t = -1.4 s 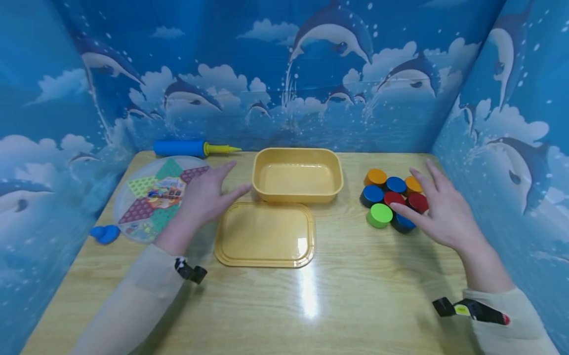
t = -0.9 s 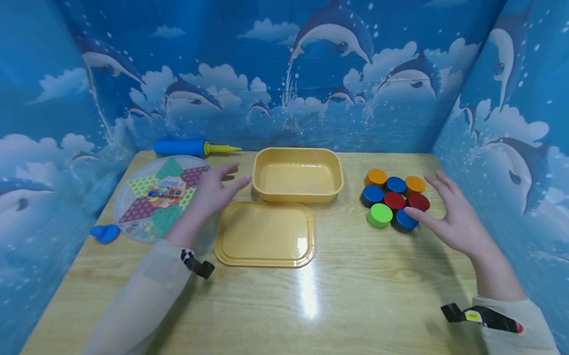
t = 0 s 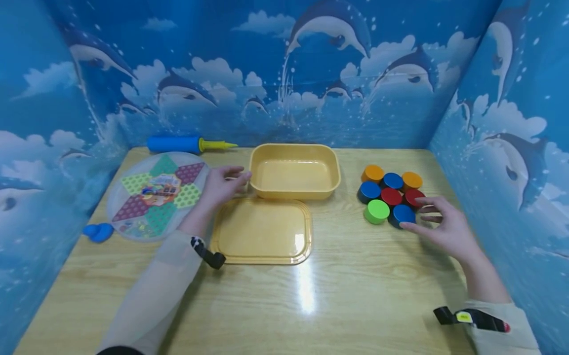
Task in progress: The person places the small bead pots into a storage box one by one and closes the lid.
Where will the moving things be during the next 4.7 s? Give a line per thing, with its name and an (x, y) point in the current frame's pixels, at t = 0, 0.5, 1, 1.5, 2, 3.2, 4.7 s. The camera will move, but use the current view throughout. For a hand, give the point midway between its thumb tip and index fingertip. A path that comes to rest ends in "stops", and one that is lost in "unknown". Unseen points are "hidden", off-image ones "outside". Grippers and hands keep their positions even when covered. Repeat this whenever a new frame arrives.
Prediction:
small bead pot with blue lid: (402, 216) (402, 217) (405, 216) (403, 198) (383, 177) (323, 157) (267, 167)
right hand: (409, 213) (401, 216) (404, 213) (402, 196) (381, 175) (322, 156) (264, 166)

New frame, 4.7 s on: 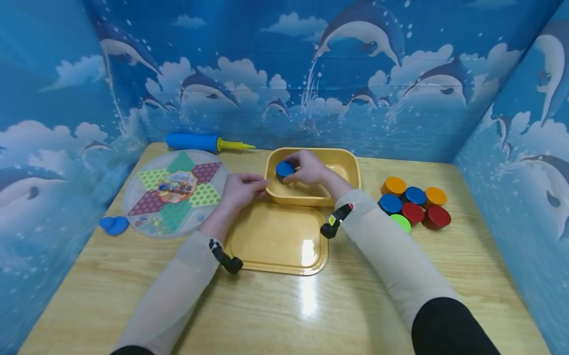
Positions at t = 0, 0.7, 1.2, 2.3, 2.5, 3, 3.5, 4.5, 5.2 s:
small bead pot with green lid: (402, 223) (402, 223) (402, 223) (402, 223) (402, 223) (402, 223) (401, 227) (398, 225) (386, 197)
right hand: (282, 170) (279, 169) (296, 169) (376, 185) (390, 191) (405, 215) (401, 228) (395, 222) (382, 195)

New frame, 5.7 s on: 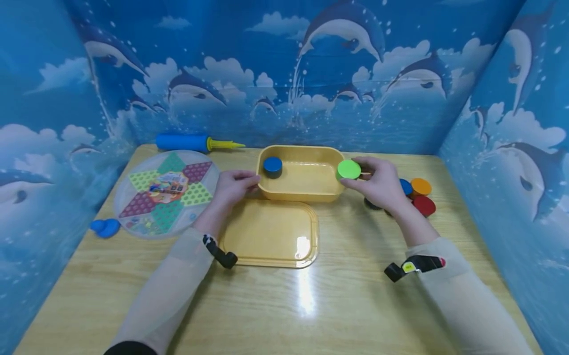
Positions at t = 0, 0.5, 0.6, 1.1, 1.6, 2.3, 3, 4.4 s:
small bead pot with green lid: (349, 172) (326, 162) (321, 162) (302, 166) (292, 169) stops
right hand: (344, 169) (323, 161) (318, 161) (299, 166) (290, 167) (299, 166) (345, 172) (423, 201)

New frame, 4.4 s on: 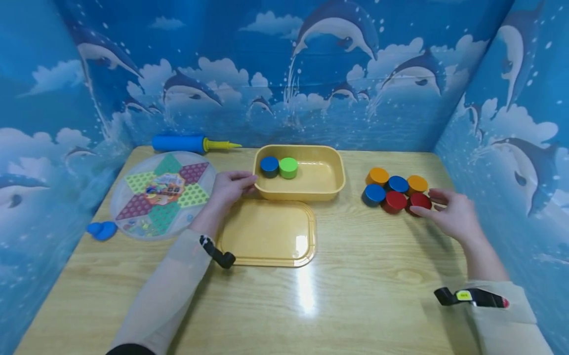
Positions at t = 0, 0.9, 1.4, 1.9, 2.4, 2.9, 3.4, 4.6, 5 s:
small bead pot with red lid: (420, 204) (424, 206) (428, 196) (403, 187) (380, 176) (355, 167) (333, 160) (307, 166) (306, 167)
right hand: (419, 198) (421, 203) (425, 192) (400, 183) (375, 174) (351, 166) (330, 158) (303, 167) (308, 165)

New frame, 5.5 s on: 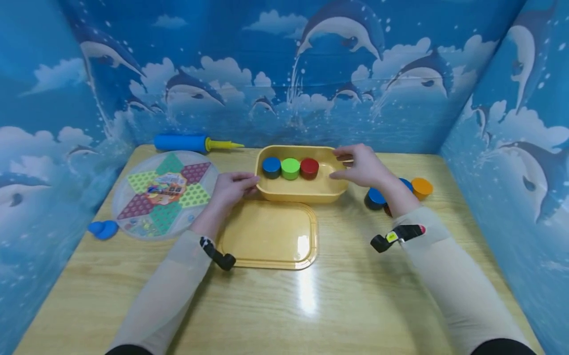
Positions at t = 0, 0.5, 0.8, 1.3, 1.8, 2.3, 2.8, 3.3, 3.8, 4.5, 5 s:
small bead pot with red lid: (398, 207) (398, 207) (398, 207) (398, 207) (401, 205) (403, 205) (404, 196) (388, 176) (360, 167) (330, 161) (327, 165)
right hand: (331, 163) (361, 176) (380, 185) (401, 199) (398, 203) (400, 203) (401, 194) (385, 173) (358, 164) (326, 161) (324, 165)

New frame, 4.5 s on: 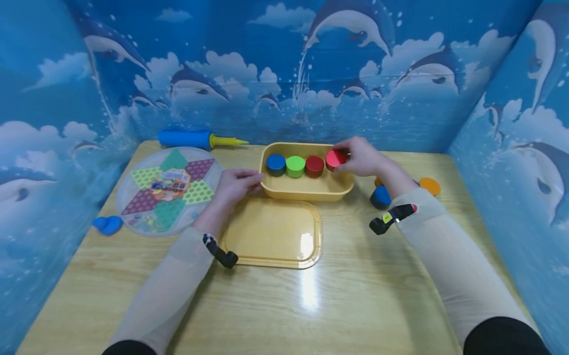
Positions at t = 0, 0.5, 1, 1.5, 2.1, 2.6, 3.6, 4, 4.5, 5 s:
small bead pot with blue lid: (380, 197) (380, 197) (380, 197) (380, 197) (380, 197) (380, 197) (386, 198) (385, 198) (380, 184) (340, 174)
right hand: (332, 159) (330, 164) (330, 167) (330, 166) (340, 162) (367, 175) (385, 193) (382, 192) (375, 180) (335, 174)

